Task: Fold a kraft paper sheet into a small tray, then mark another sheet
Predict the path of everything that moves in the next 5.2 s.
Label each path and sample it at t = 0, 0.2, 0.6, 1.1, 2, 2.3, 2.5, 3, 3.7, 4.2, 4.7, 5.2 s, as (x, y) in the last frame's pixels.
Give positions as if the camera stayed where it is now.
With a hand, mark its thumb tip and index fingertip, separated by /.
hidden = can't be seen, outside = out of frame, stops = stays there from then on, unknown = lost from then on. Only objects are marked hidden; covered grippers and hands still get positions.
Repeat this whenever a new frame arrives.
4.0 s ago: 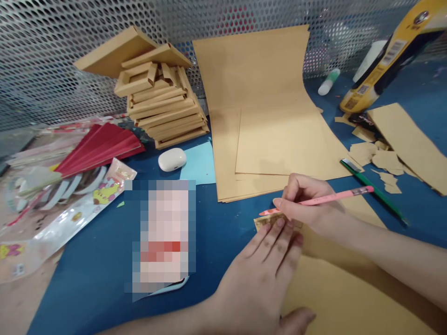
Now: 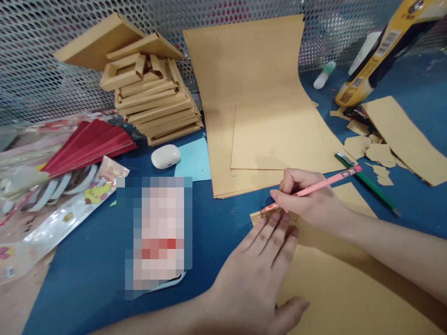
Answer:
pink pencil: (312, 189) (311, 189) (310, 189) (311, 189) hidden hidden hidden (365, 251) (315, 188) (316, 187) (316, 187) (322, 182)

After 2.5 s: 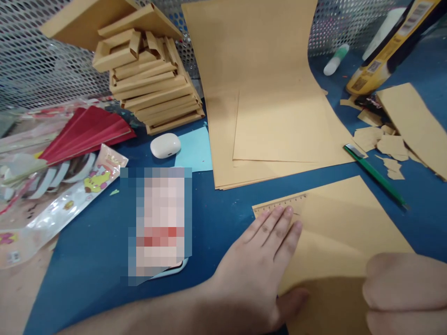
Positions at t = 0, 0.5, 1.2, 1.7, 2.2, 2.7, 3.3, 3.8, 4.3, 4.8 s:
pink pencil: hidden (379, 247) (323, 181) (323, 180) (323, 180) (330, 175) (329, 175) (328, 174) stops
clear triangle ruler: (281, 209) (276, 210) (278, 210) (278, 211) hidden hidden hidden hidden (280, 212) (302, 266)

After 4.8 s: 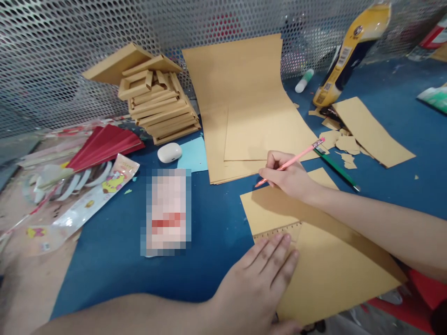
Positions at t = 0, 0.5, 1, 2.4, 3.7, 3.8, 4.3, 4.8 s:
pink pencil: (290, 162) (304, 152) (343, 129) (302, 166) (286, 189) stops
clear triangle ruler: (279, 237) (285, 244) (290, 249) (271, 218) (264, 214) stops
left hand: (305, 329)/(298, 253) outside/(321, 290) (296, 315)/(312, 285) (309, 320)/(284, 234) (292, 282)/(280, 228) (291, 280)/(280, 228) stops
right hand: (260, 172)/(274, 175) (268, 162)/(287, 166) (293, 139)/(320, 143) (262, 180)/(280, 183) (248, 202)/(254, 198) stops

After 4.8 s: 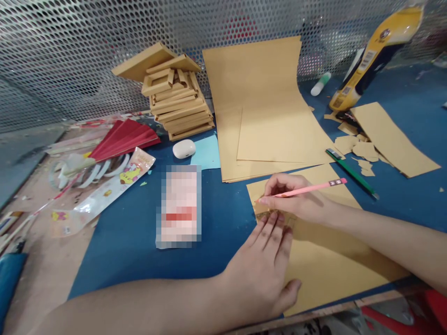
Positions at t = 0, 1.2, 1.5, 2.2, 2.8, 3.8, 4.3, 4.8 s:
right hand: (261, 203)/(268, 199) (264, 203)/(276, 199) (265, 203)/(277, 199) (263, 206)/(277, 205) (264, 204)/(277, 204) (269, 201)/(283, 202) stops

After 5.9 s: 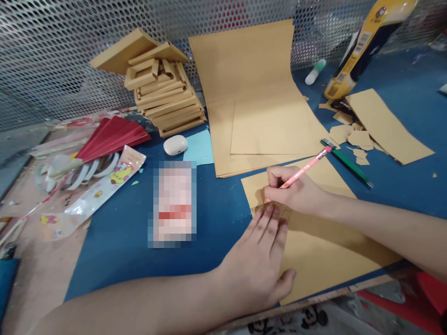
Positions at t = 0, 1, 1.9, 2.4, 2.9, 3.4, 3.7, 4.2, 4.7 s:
pink pencil: (298, 175) (299, 171) (302, 167) (304, 162) (304, 163) (295, 171) (293, 172) (293, 171) (309, 171)
clear triangle ruler: (271, 210) (271, 210) (271, 209) (288, 239) (290, 245) stops
left hand: (295, 274)/(287, 225) (296, 272)/(288, 226) (295, 272)/(286, 225) (306, 315)/(303, 260) (309, 318)/(307, 267) (306, 305)/(310, 270) (303, 304)/(311, 270) (304, 304)/(308, 268) (305, 307)/(307, 267)
right hand: (268, 192)/(282, 190) (270, 188)/(284, 188) (271, 183)/(285, 184) (268, 174)/(283, 180) (264, 170)/(273, 180) (279, 160)/(285, 169) (279, 162)/(281, 168) (281, 162)/(285, 170) (287, 171)/(287, 176)

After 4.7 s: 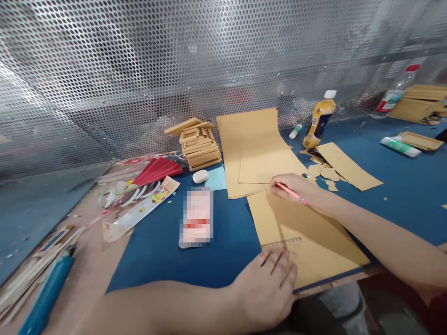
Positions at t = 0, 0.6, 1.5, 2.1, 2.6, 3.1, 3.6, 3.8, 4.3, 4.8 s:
pink pencil: (290, 192) (284, 194) stops
clear triangle ruler: (282, 248) (280, 239) (280, 239) (280, 238) (280, 236) (279, 235) (278, 234) (278, 234) (278, 234) hidden
kraft paper sheet: (304, 234) (301, 225) stops
left hand: (296, 295)/(296, 264) (297, 297)/(293, 255) (298, 296)/(294, 252) stops
right hand: (276, 192)/(277, 195) (271, 189)/(270, 191) stops

